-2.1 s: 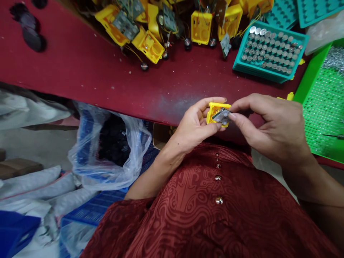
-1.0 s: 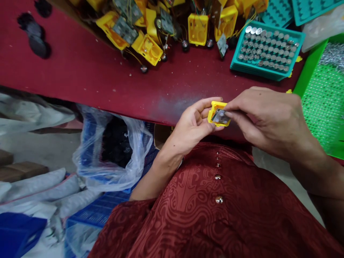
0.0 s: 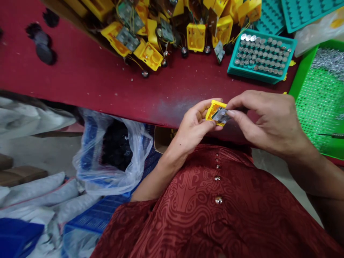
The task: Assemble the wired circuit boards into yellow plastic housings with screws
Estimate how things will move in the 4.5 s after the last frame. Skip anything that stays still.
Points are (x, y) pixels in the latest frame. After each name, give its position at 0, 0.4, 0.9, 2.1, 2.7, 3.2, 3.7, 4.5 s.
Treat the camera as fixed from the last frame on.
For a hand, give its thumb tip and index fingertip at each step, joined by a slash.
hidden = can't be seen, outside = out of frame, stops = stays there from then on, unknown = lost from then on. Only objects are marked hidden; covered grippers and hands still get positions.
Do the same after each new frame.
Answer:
yellow plastic housing: (216, 113) (217, 113) (217, 115) (227, 109) (228, 98) (250, 111) (256, 118) (257, 116)
small grey circuit board: (220, 115) (220, 117) (218, 117) (228, 109) (228, 99) (250, 112) (256, 119) (257, 116)
left hand: (222, 125)/(222, 103) (225, 128)/(225, 104) (228, 118)/(225, 109) (230, 106)/(236, 101) (237, 95)/(228, 90) (258, 111)/(252, 102) (267, 118)/(257, 110) (269, 117)/(258, 109)
right hand: (229, 112)/(224, 113) (228, 113)/(224, 113) (225, 113)/(222, 112) (291, 60)/(283, 59) (298, 71)/(291, 80) unknown

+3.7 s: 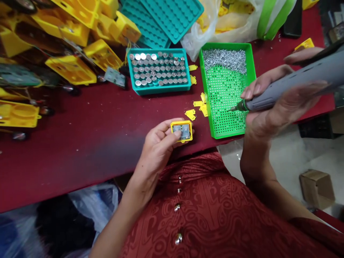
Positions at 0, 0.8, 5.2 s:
yellow plastic housing: (182, 131) (181, 129) (136, 120)
grey electric screwdriver: (296, 85) (283, 81) (310, 86)
left hand: (188, 130)/(183, 121) (188, 128)/(183, 120) (135, 117)/(139, 102)
right hand: (314, 75)/(294, 61) (301, 72)/(272, 60) unknown

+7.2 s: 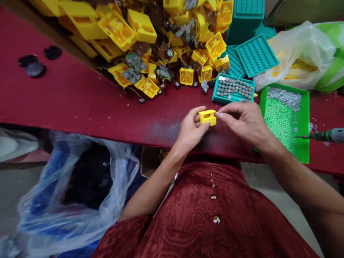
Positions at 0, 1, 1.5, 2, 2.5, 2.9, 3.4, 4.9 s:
yellow plastic housing: (207, 118) (207, 123) (207, 121) (208, 122) (210, 121) (212, 124) (215, 126) (207, 118)
silver button battery: (217, 113) (212, 121) (211, 121) (213, 118) (212, 118) (212, 121) (220, 123) (205, 116)
left hand: (211, 123)/(206, 109) (208, 127)/(208, 114) (208, 126)/(209, 112) (212, 126)/(208, 113) (213, 126)/(210, 112) (214, 129)/(213, 116) (217, 132)/(217, 118) (205, 117)/(206, 110)
right hand: (219, 112)/(214, 114) (214, 123)/(210, 125) (213, 121)/(210, 125) (213, 118)/(212, 119) (215, 117)/(214, 119) (219, 121)/(211, 123) (222, 123)/(220, 124) (221, 105)/(220, 107)

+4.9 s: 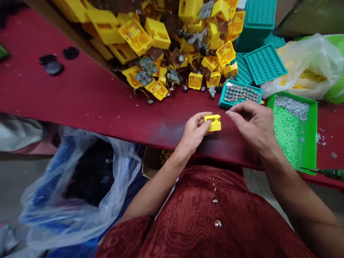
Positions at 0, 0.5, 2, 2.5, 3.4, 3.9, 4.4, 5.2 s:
yellow plastic housing: (213, 123) (215, 122) (226, 131) (221, 120) (218, 117) (218, 118) (216, 116) (212, 126)
silver button battery: (211, 120) hidden (223, 128) hidden hidden hidden hidden (209, 123)
silver button battery: (227, 113) (219, 123) (227, 127) hidden hidden hidden hidden (212, 123)
left hand: (212, 121)/(212, 114) (217, 129)/(217, 114) (233, 133)/(227, 122) (232, 122)/(219, 112) (222, 121)/(217, 110) (221, 121)/(218, 110) (218, 117)/(215, 106) (215, 127)/(211, 117)
right hand: (228, 110)/(227, 112) (219, 123)/(219, 124) (258, 140)/(259, 139) (273, 120)/(265, 122) unknown

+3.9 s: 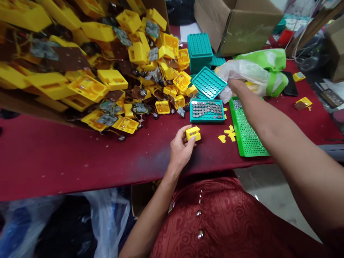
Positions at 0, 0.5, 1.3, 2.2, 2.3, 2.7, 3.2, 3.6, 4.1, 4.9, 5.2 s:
yellow plastic housing: (193, 134) (190, 134) (189, 144) (193, 147) (193, 146) (196, 146) (198, 146) (201, 147) (201, 150) (206, 150) (215, 147)
silver button battery: hidden hidden (186, 142) (189, 144) (190, 144) (193, 145) hidden hidden hidden hidden hidden
silver button battery: hidden hidden (188, 141) (192, 144) (193, 143) (196, 144) hidden hidden hidden hidden hidden
single yellow battery cover: hidden hidden hidden hidden (208, 140) (209, 142) (201, 146) (202, 146) (200, 148) (205, 149) (213, 147)
left hand: (196, 136)/(191, 127) (192, 134)/(187, 125) (191, 145)/(187, 136) (196, 147)/(189, 138) (197, 146)/(190, 139) (199, 148)/(193, 138) (200, 150)/(196, 137) (199, 152)/(202, 137) (202, 147)/(201, 142) (212, 152)/(207, 142) (221, 150)/(213, 140)

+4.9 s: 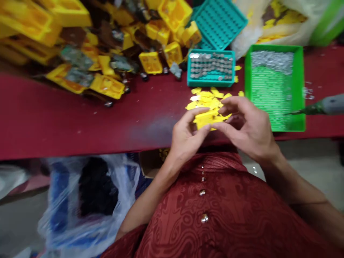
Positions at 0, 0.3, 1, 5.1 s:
yellow plastic housing: (204, 120) (216, 118) (223, 119) hidden
grey electric screwdriver: (329, 105) (329, 105) outside hidden
single yellow battery cover: (203, 120) (213, 117) (221, 118) hidden
left hand: (211, 123)/(206, 111) (223, 121)/(214, 109) (233, 122)/(222, 111) (138, 134)/(145, 137)
right hand: (215, 122)/(220, 115) outside outside unknown

